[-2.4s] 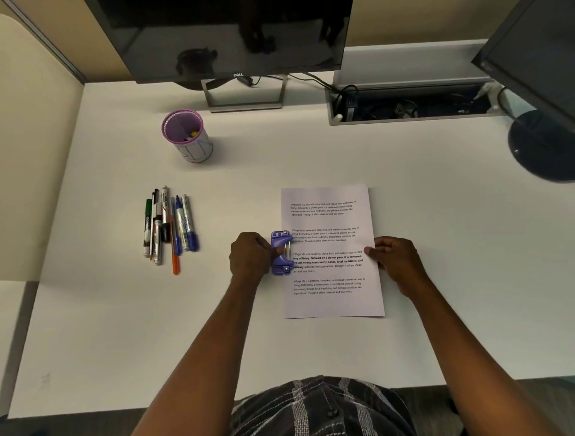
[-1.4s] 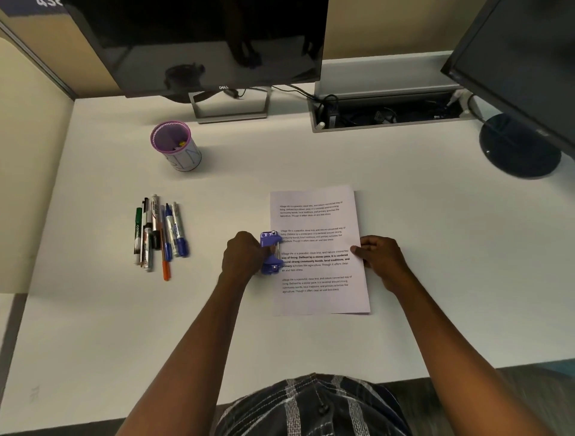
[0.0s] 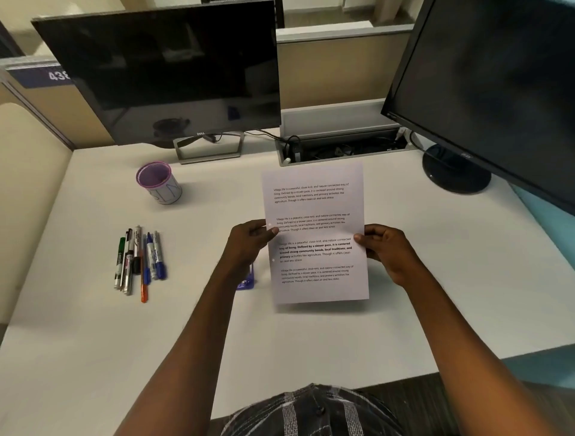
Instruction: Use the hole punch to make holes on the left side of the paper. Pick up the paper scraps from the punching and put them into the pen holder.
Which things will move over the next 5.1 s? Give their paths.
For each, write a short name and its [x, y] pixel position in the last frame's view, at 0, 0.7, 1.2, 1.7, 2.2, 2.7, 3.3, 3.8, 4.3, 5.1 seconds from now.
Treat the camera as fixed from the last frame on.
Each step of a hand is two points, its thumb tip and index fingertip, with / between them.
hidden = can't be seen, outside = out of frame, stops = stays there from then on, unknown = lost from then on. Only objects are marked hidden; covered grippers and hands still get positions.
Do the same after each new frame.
printed white paper sheets: [316, 234] [326, 216] [331, 219] [326, 218] [330, 225] [341, 240] [342, 244] stops
left hand: [276, 230]/[272, 223] [291, 221]/[294, 214] [294, 223]/[296, 216] [288, 239]/[290, 232] [297, 243]/[298, 237] [312, 251]/[311, 249] [316, 256]/[307, 246] [314, 266]/[299, 252] [302, 273]/[286, 251] [236, 265]/[224, 259]
right hand: [355, 238]/[355, 234] [366, 221]/[368, 212] [368, 225]/[371, 214] [367, 237]/[368, 231] [373, 235]/[375, 231] [380, 241]/[381, 236] [381, 245]/[384, 241] [390, 252]/[394, 240] [384, 249]/[390, 240] [272, 278]/[278, 254]

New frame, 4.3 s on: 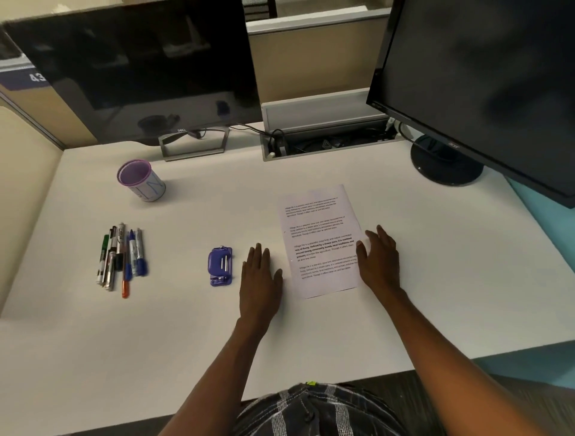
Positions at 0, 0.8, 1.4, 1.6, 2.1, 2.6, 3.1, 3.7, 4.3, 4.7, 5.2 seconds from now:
purple hole punch: [220, 266] [218, 265] [217, 265] [217, 264] [217, 263] [193, 258] [172, 256] stops
left hand: [276, 269]/[262, 247] [212, 262]/[201, 256] [215, 265]/[214, 266] [215, 264]/[214, 264] [214, 261]/[214, 262] [191, 255]/[188, 256] [167, 253]/[166, 253] [156, 257]/[150, 251] [180, 294]/[153, 277] stops
right hand: [361, 244]/[369, 235] [246, 274]/[254, 250] [240, 278]/[252, 255] [240, 279]/[252, 255] [240, 279]/[251, 256] [238, 279]/[250, 256] [236, 282]/[252, 255] [236, 282]/[251, 255] [223, 263]/[227, 250] [227, 249]/[226, 251] [221, 244]/[222, 251]

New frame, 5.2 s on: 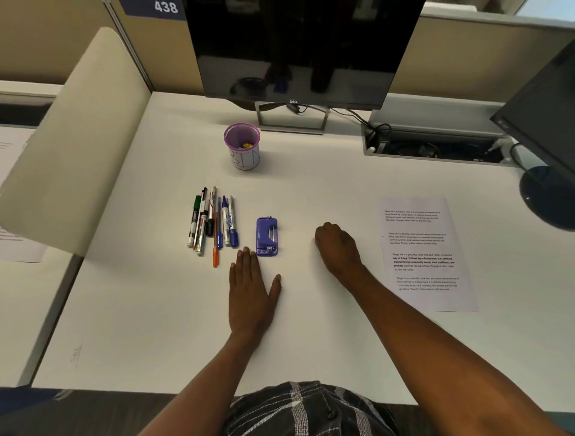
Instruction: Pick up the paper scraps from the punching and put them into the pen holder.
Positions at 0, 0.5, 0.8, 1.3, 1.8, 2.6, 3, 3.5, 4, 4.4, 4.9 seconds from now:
tiny paper scrap: [317, 239] [317, 239] [300, 213] [243, 129] [239, 135] hidden hidden hidden hidden hidden hidden
tiny paper scrap: hidden hidden hidden hidden hidden hidden hidden [319, 244] [317, 243] [308, 226] [252, 125]
left hand: [274, 276]/[249, 251] [276, 276]/[249, 251] [273, 275]/[248, 251] [274, 270]/[243, 248] [282, 279]/[257, 259] [272, 275]/[247, 250] stops
right hand: [324, 235]/[320, 242] [325, 239]/[323, 245] [304, 211]/[305, 217] [246, 122]/[248, 126] [240, 131]/[245, 129] [310, 187]/[310, 180] [326, 232]/[325, 227] [326, 244]/[324, 244] [327, 236]/[324, 240] [322, 225]/[314, 222] [255, 123]/[255, 122]

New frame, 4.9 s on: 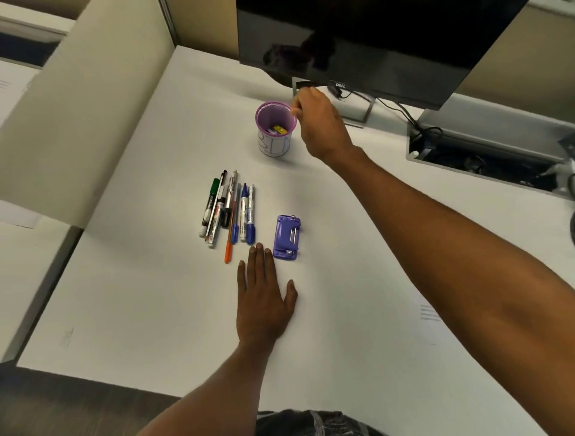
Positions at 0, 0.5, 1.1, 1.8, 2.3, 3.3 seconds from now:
tiny paper scrap: [293, 110] [276, 113] hidden hidden hidden hidden
tiny paper scrap: hidden hidden hidden hidden [339, 249] [335, 161]
right hand: [297, 108]/[297, 106] [284, 115]/[281, 113] [313, 137]/[311, 139] [347, 249]/[344, 245] [348, 249]/[345, 253] [342, 162]/[345, 158]

